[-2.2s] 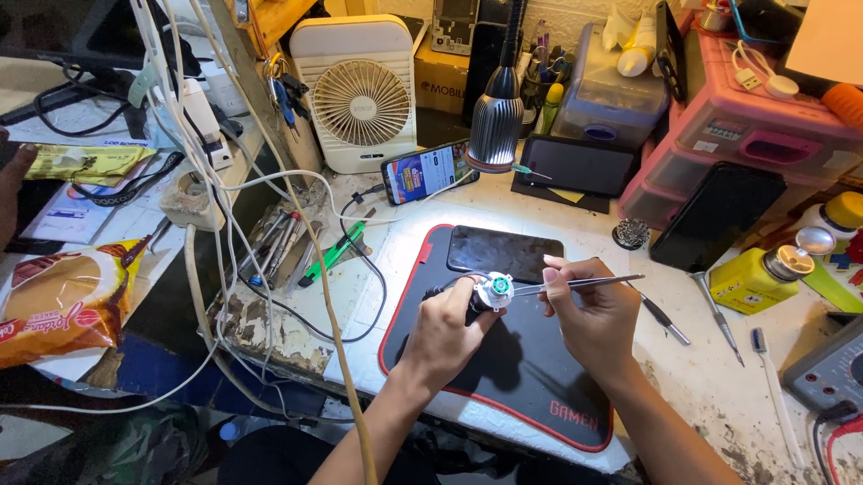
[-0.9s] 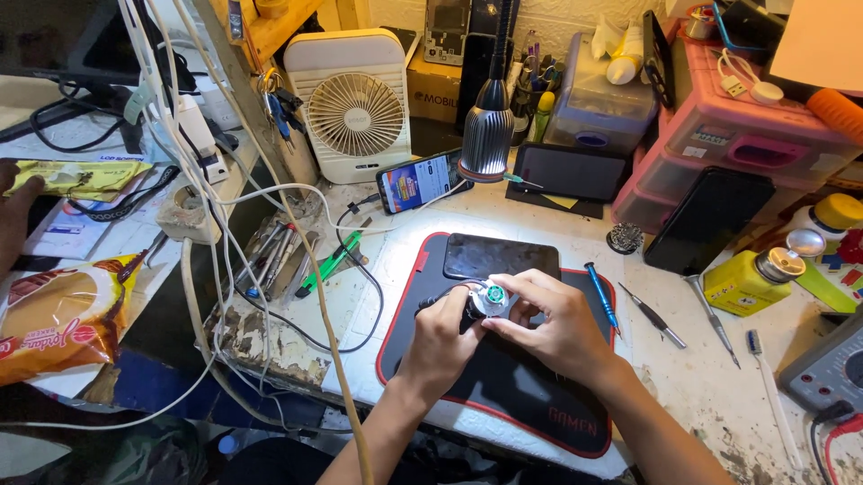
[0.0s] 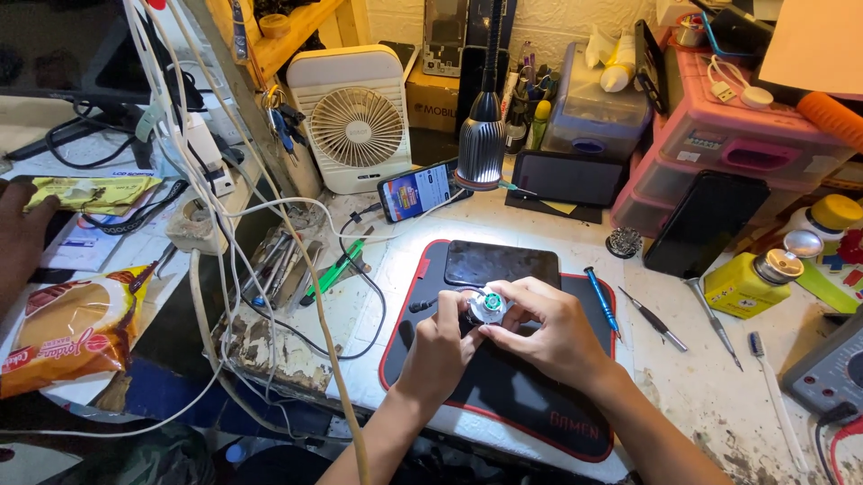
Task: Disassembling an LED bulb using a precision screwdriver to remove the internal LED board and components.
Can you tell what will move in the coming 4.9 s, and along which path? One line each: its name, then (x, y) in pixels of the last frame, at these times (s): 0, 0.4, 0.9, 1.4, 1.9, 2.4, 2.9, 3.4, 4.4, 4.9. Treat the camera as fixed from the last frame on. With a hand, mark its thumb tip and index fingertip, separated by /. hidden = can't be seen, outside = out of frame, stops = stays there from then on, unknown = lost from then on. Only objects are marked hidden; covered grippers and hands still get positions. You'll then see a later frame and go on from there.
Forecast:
black and silver precision screwdriver: (654, 321) (654, 321) (654, 321) (645, 302) (576, 371) (523, 361) (516, 347) (537, 278) (533, 276) (524, 281)
left hand: (492, 326)/(469, 306) (479, 321)/(501, 292) (478, 321)/(504, 294) (492, 320)/(504, 291) (485, 320)/(497, 291) (482, 316)/(490, 284) (482, 319)/(489, 283) (488, 315)/(493, 279) stops
right hand: (484, 333)/(487, 288) (485, 330)/(486, 291) (487, 328)/(490, 287) (646, 302)/(660, 305) (566, 382)/(554, 375) (497, 373)/(497, 368) (509, 365)/(514, 325) (525, 283)/(563, 248) (519, 280)/(557, 241) (511, 290)/(545, 251)

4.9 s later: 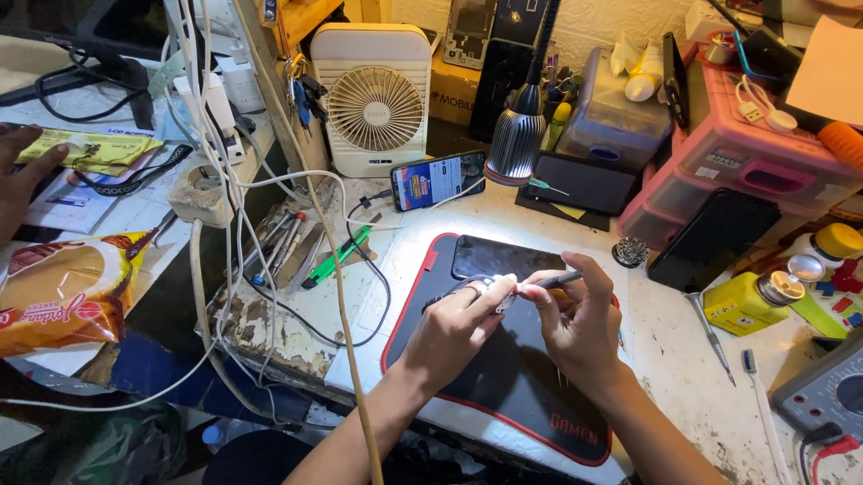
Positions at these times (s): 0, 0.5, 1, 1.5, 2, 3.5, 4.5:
black and silver precision screwdriver: (550, 282) (537, 277) (543, 272) (540, 271) (529, 276) (529, 267) (524, 273)
right hand: (530, 289)/(570, 253) (522, 292)/(548, 245) (535, 284)/(559, 235) (538, 281)/(547, 231) (530, 283)/(530, 242) (522, 280)/(535, 241) (528, 280)/(528, 245)

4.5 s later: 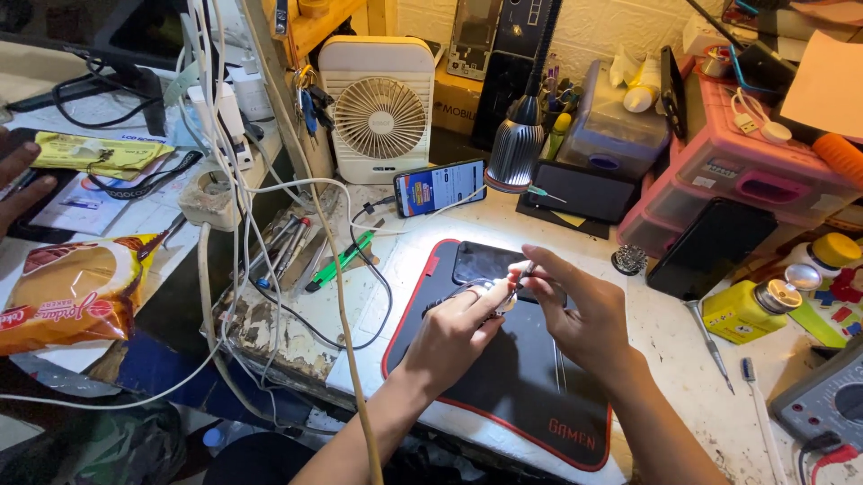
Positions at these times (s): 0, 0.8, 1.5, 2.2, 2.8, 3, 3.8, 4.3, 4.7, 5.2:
LED bulb assembly with green board: (502, 298) (501, 298) (501, 295) (494, 305) (493, 321) (495, 326) (500, 331) stops
black and silver precision screwdriver: (522, 276) (525, 271) (528, 272) (561, 288) (544, 286) (581, 296) (566, 311) stops
left hand: (501, 318)/(514, 280) (503, 318)/(513, 283) (501, 319)/(510, 281) (495, 310)/(487, 268) (495, 343)/(483, 310) (492, 350)/(489, 304) (489, 348)/(504, 304) (494, 344)/(505, 301) (493, 342)/(504, 297) (496, 339)/(503, 294)
right hand: (527, 284)/(527, 250) (516, 282)/(531, 245) (528, 282)/(533, 247) (542, 300)/(530, 271) (537, 299)/(514, 303) (568, 298)/(558, 272) (555, 311)/(558, 306) (549, 312)/(554, 307) stops

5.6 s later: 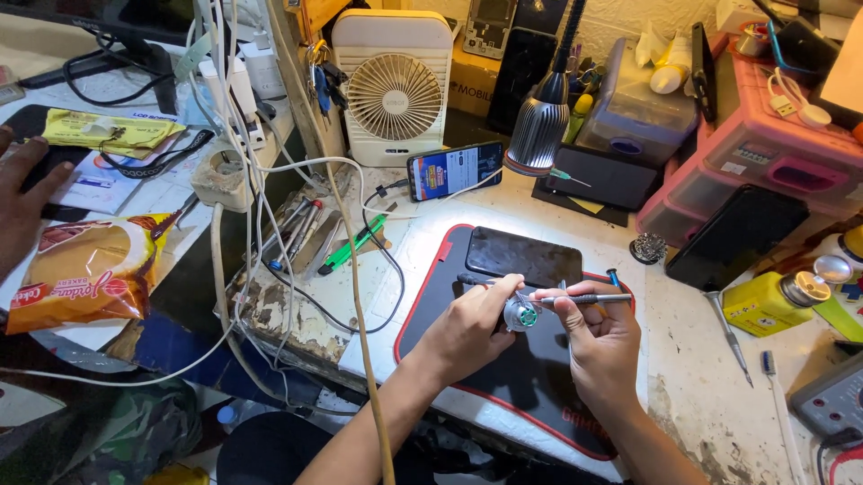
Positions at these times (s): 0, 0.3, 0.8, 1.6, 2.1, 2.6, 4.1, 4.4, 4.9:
LED bulb assembly with green board: (520, 314) (521, 314) (520, 315) (520, 314) (521, 313) (521, 313) (523, 313) (525, 305) (518, 291)
black and silver precision screwdriver: (584, 299) (584, 300) (586, 300) (582, 304) (582, 304) (581, 301) (587, 305) (578, 321) (588, 295)
left hand: (512, 326)/(522, 280) (512, 325)/(523, 280) (515, 324)/(523, 281) (515, 326)/(523, 281) (514, 325)/(522, 278) (514, 328)/(522, 278) (516, 326)/(523, 278) (520, 311)/(511, 275) (517, 317)/(498, 274)
right hand: (560, 302)/(568, 294) (556, 305)/(564, 295) (559, 304)/(567, 295) (554, 308)/(563, 299) (549, 310)/(558, 297) (551, 306)/(561, 296) (561, 308)/(574, 293) (549, 320)/(568, 305) (565, 296)/(570, 285)

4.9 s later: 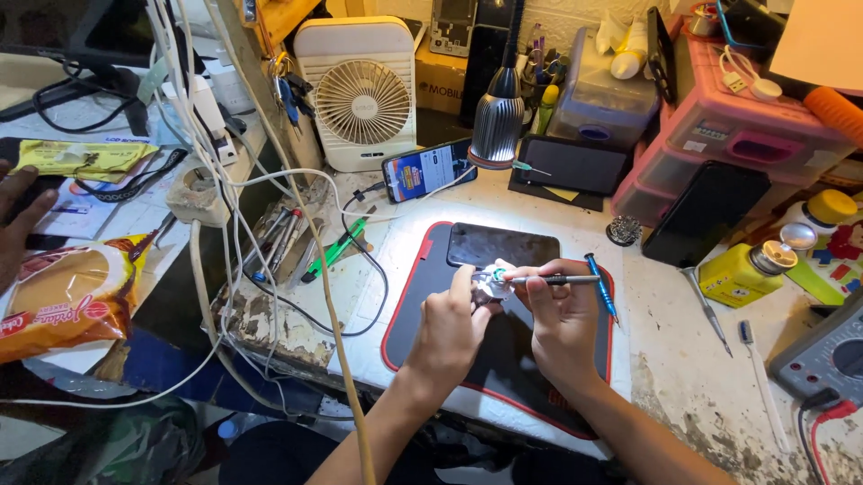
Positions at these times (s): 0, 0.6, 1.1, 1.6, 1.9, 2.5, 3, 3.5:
black and silver precision screwdriver: (556, 280) (545, 265) (542, 293) (534, 309) (536, 314) (528, 307) stops
left hand: (494, 308)/(473, 267) (493, 297)/(492, 255) (507, 298)/(498, 260) (496, 305)/(489, 268) stops
right hand: (533, 283)/(538, 272) (522, 269)/(527, 260) (514, 289)/(525, 277) (507, 314)/(519, 297) (510, 318)/(517, 306) (500, 312)/(509, 299) stops

